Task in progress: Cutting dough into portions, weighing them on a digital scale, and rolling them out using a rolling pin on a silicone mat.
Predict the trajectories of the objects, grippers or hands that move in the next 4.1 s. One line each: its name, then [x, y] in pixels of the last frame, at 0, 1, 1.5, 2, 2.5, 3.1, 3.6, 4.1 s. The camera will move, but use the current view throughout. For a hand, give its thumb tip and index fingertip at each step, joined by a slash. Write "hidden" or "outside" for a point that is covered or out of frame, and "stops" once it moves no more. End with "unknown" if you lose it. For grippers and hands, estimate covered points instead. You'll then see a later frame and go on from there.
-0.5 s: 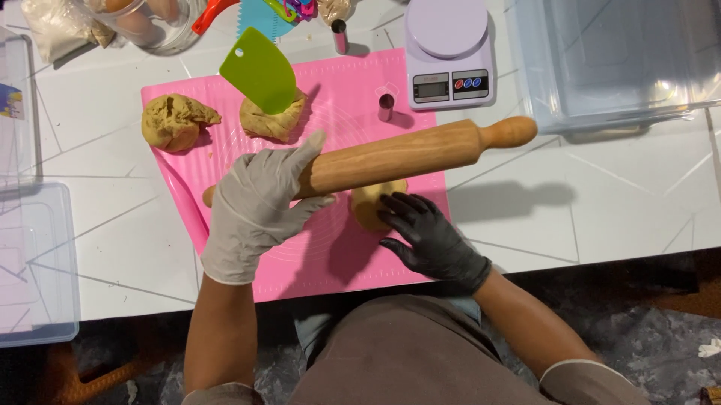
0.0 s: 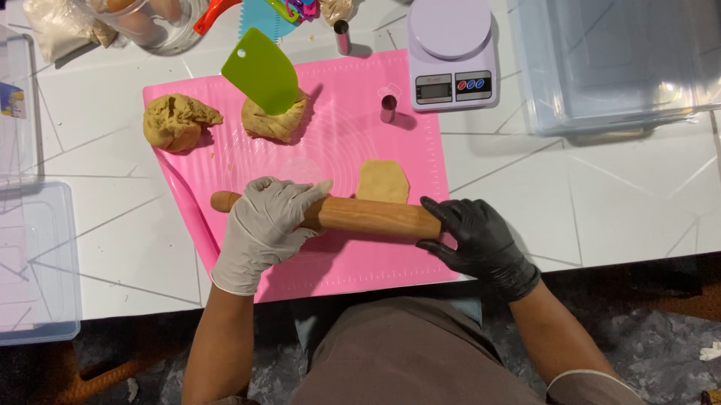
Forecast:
wooden rolling pin: [360, 217] [255, 199] [241, 191] [243, 191] [240, 184] stops
small dough portion: [382, 191] [382, 195] [382, 196] [380, 198] [381, 202] [379, 209] [387, 212] [387, 218]
left hand: [310, 238]/[323, 188] [259, 176]/[262, 164] [245, 173]/[262, 159] [251, 178]/[265, 160] [354, 183]/[373, 160] [382, 189]/[372, 149] [405, 227]/[381, 173] [400, 248]/[376, 190]
right hand: [422, 239]/[423, 200] [327, 254]/[323, 225] [387, 183]/[398, 155] [390, 174]/[386, 160] [385, 181]/[382, 169] [382, 199]/[376, 174] [395, 228]/[378, 189] [392, 233]/[389, 201]

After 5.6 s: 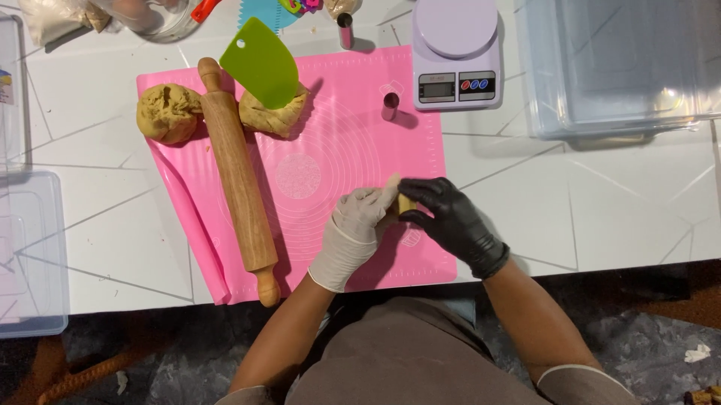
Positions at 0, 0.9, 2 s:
left hand: [394, 215]/[394, 179] [385, 210]/[382, 180] [377, 206]/[386, 180]
right hand: [401, 214]/[399, 187] [411, 207]/[405, 204] [388, 208]/[385, 193]

